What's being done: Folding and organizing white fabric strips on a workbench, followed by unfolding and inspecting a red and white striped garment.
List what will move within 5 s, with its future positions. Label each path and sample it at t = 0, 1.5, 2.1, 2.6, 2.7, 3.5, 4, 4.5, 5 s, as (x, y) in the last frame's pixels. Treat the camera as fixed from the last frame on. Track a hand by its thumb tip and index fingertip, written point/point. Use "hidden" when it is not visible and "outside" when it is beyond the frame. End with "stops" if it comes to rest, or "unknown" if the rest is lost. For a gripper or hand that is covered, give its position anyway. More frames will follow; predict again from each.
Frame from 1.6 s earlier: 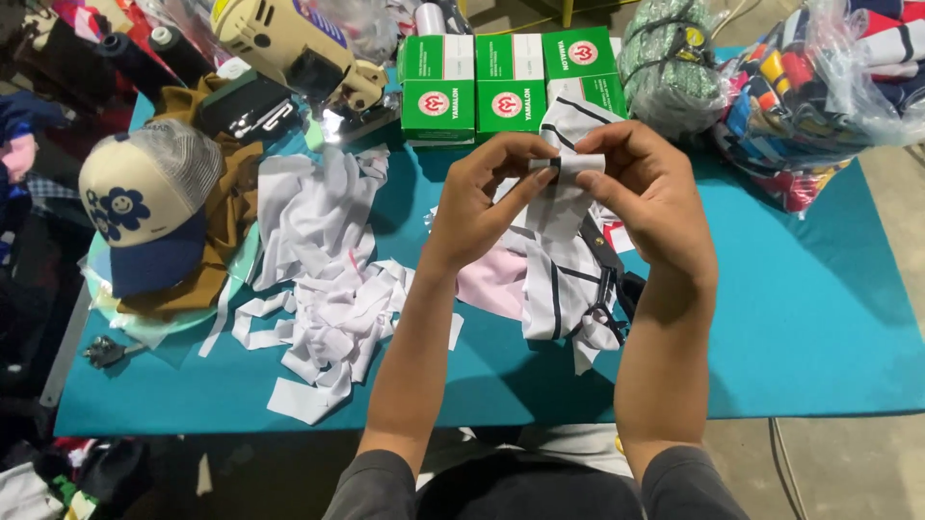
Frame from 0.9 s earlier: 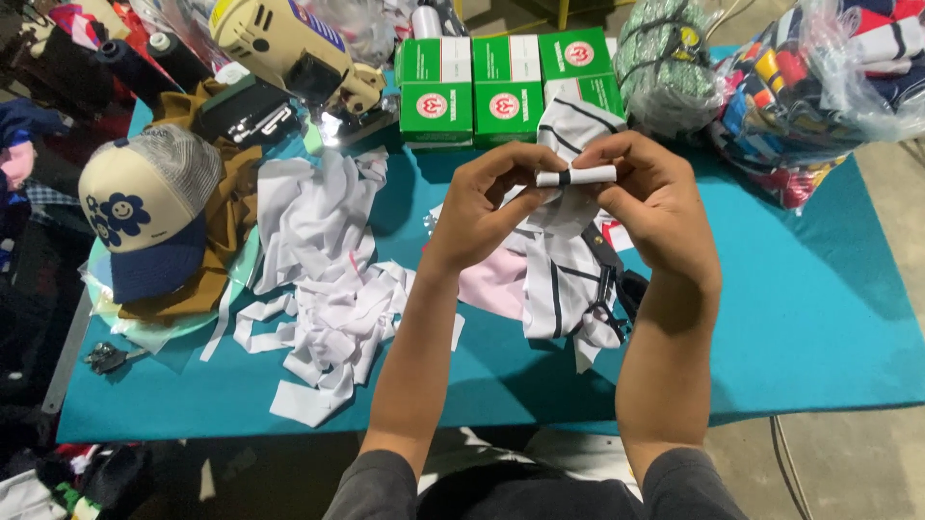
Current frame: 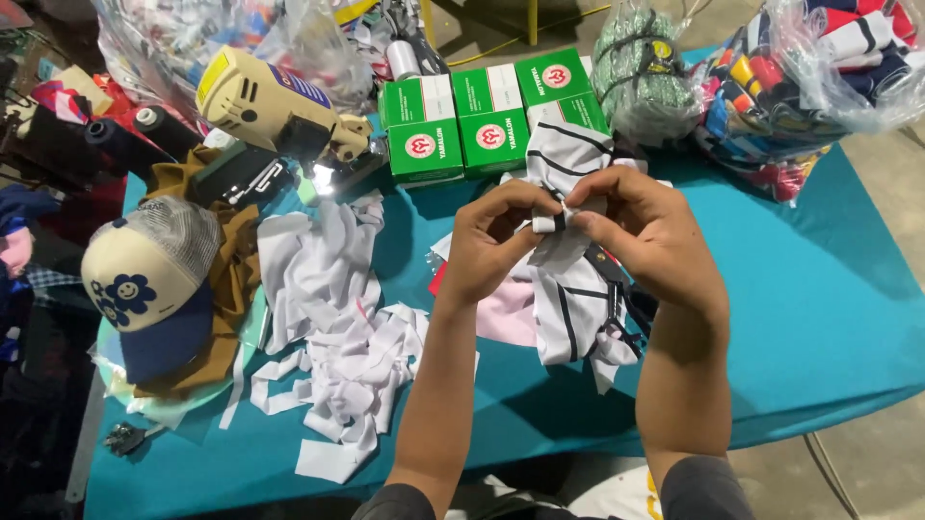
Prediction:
white fabric strip with black stripe: (558, 231) (555, 221) (542, 228) (546, 218) (549, 220) (553, 222) (557, 210) (570, 224) (564, 220)
left hand: (548, 229)/(555, 208) (539, 212)/(550, 195) (491, 185)/(538, 188) (536, 211)/(536, 199) (552, 231)/(540, 195) (552, 235)/(550, 182) (536, 211)/(554, 191) (544, 239)/(556, 216) (553, 220)/(564, 193)
right hand: (580, 220)/(572, 200) (575, 209)/(567, 194) (558, 214)/(551, 202) (559, 216)/(555, 194) (569, 208)/(563, 189) (572, 210)/(570, 192) (571, 217)/(567, 182) (599, 208)/(575, 198) (588, 225)/(570, 148)

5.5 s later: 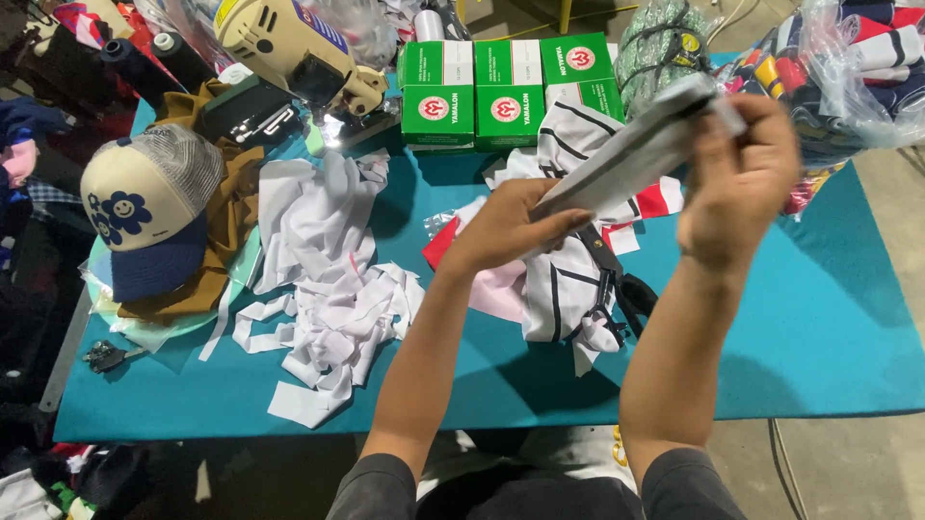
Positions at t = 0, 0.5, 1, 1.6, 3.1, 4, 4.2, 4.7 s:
white fabric strip with black stripe: (636, 152) (672, 147) (583, 189) (499, 143) (570, 178) (561, 160) (568, 164) (561, 171)
left hand: (585, 220)/(586, 216) (431, 162)/(420, 170) (570, 204)/(571, 165) (444, 127)/(446, 119) (552, 176)/(557, 146) (575, 177)/(540, 100) (544, 156)/(520, 98) (547, 179)/(551, 141)
right hand: (709, 116)/(723, 108) (901, 135)/(924, 114) (594, 180)/(593, 164) (532, 203)/(545, 214) (580, 177)/(580, 153) (566, 162)/(559, 149) (581, 159)/(572, 146) (585, 163)/(577, 150)

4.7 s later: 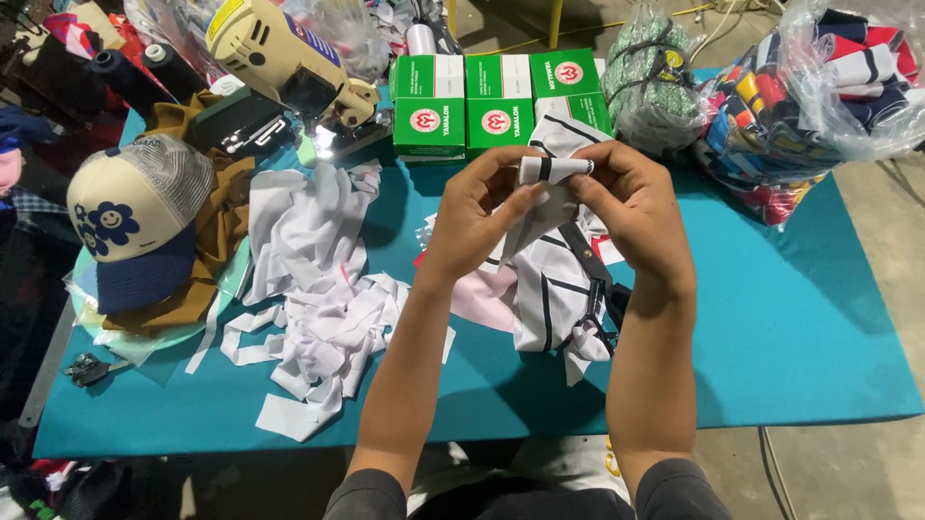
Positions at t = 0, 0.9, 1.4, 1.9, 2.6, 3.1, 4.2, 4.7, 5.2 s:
left hand: (537, 192)/(541, 155) (529, 181)/(537, 145) (530, 185)/(533, 142) (526, 189)/(539, 165) (510, 206)/(535, 189) (534, 197)/(540, 173) (513, 177)/(524, 139) (528, 183)/(542, 162) (565, 201)/(559, 158)
right hand: (575, 177)/(567, 164) (563, 175)/(567, 154) (562, 181)/(552, 165) (568, 168)/(561, 140) (557, 200)/(556, 161) (553, 197)/(559, 174) (540, 218)/(553, 146) (569, 188)/(567, 130) (577, 182)/(578, 165)

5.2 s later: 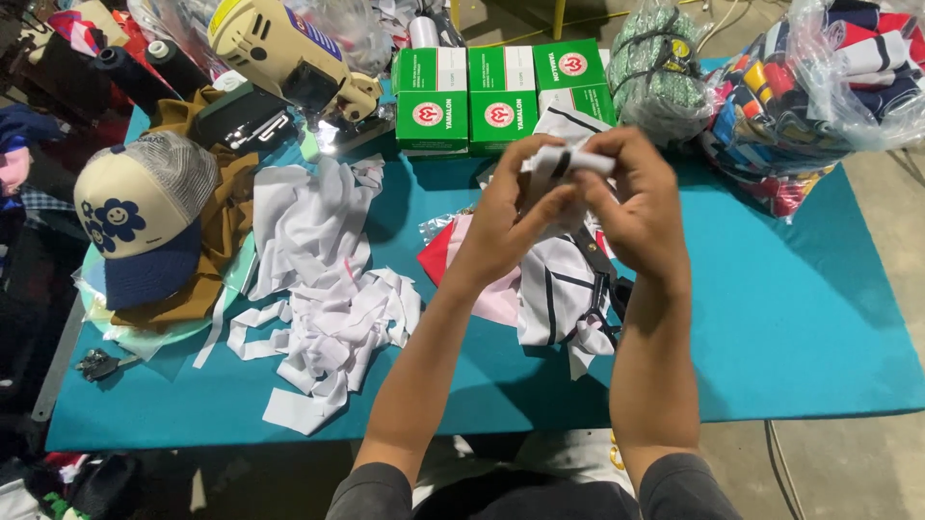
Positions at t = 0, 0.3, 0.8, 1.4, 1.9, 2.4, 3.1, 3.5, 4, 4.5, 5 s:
white fabric strip with black stripe: (561, 170) (636, 151) (659, 157) (552, 185) (443, 157) (452, 150) (561, 208) (567, 192) (541, 191) (532, 209) (532, 193)
left hand: (568, 194)/(562, 150) (560, 211)/(552, 209) (469, 169)/(454, 156) (539, 191)/(541, 165) (324, 129)/(320, 116) (316, 128)/(304, 122) (552, 205)/(556, 181) (532, 187)/(529, 171) (529, 184)/(536, 152) (524, 199)/(540, 171) (522, 180)/(528, 157)
right hand: (580, 174)/(581, 156) (734, 114)/(742, 112) (736, 114)/(748, 110) (542, 186)/(540, 161) (548, 199)/(552, 200) (614, 156)/(621, 149) (567, 206)/(564, 180) (592, 171)/(593, 149) (549, 181)/(553, 154) (563, 181)/(554, 164) (555, 182)/(558, 114)

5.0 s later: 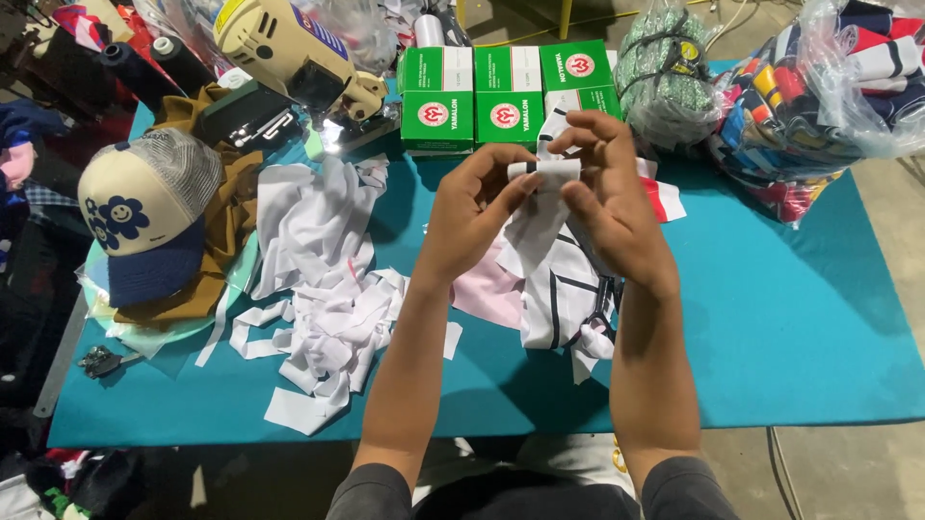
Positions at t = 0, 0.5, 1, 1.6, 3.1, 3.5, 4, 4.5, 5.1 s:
white fabric strip with black stripe: (541, 196) (544, 193) (552, 203) (559, 199) (548, 200) (547, 201) (550, 197) (552, 199) (558, 195)
left hand: (530, 183)/(537, 160) (540, 194)/(544, 162) (549, 200)/(558, 167) (554, 188)/(556, 164) (549, 185)/(548, 173) (548, 182)/(548, 177) (543, 185)/(551, 169) (543, 189)/(545, 164) (554, 188)/(561, 165)
right hand: (564, 186)/(568, 117) (574, 190)/(564, 162) (586, 177)/(572, 166) (572, 189)/(570, 168) (558, 193)/(553, 178) (559, 195)/(550, 181) (567, 190)/(569, 164) (556, 207)/(560, 171) (584, 166)/(572, 133)

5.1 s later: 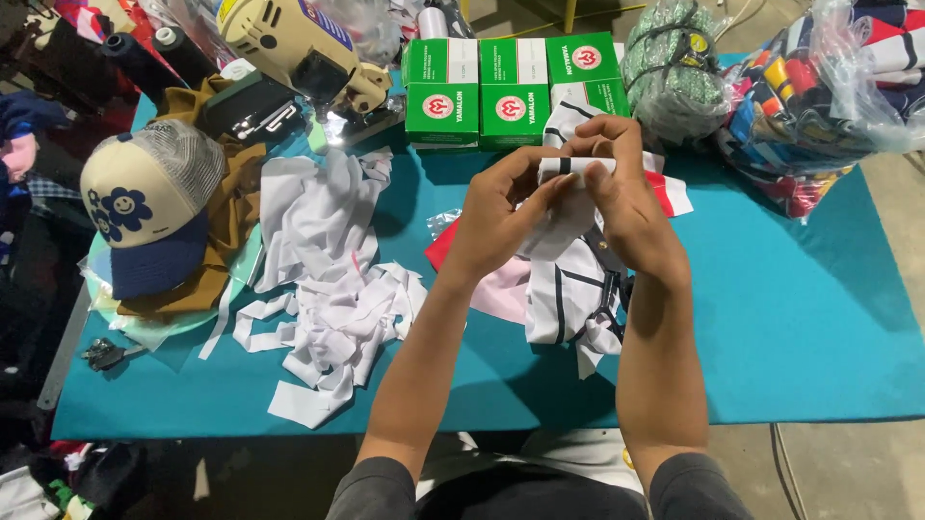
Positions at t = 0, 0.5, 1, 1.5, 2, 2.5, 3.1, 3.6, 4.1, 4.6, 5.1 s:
white fabric strip with black stripe: (568, 191) (618, 154) (738, 109) (562, 181) (547, 169) (573, 202) (574, 189) (571, 187) (567, 178) stops
left hand: (564, 184)/(571, 160) (586, 201)/(577, 207) (520, 170)/(516, 180) (553, 180)/(556, 155) (524, 162)/(526, 150) (550, 207)/(553, 208) (548, 175)/(554, 190) (568, 196)/(568, 160) (557, 186)/(557, 165) (557, 185)/(559, 149) (552, 186)/(557, 159)
right hand: (596, 161)/(583, 128) (674, 132)/(686, 114) (751, 116)/(779, 100) (573, 184)/(571, 153) (572, 160)/(578, 112) (606, 143)/(596, 133) (578, 183)/(569, 175) (578, 177)/(562, 174) (577, 187)/(571, 171) (574, 191)/(577, 151) (576, 187)/(573, 157)

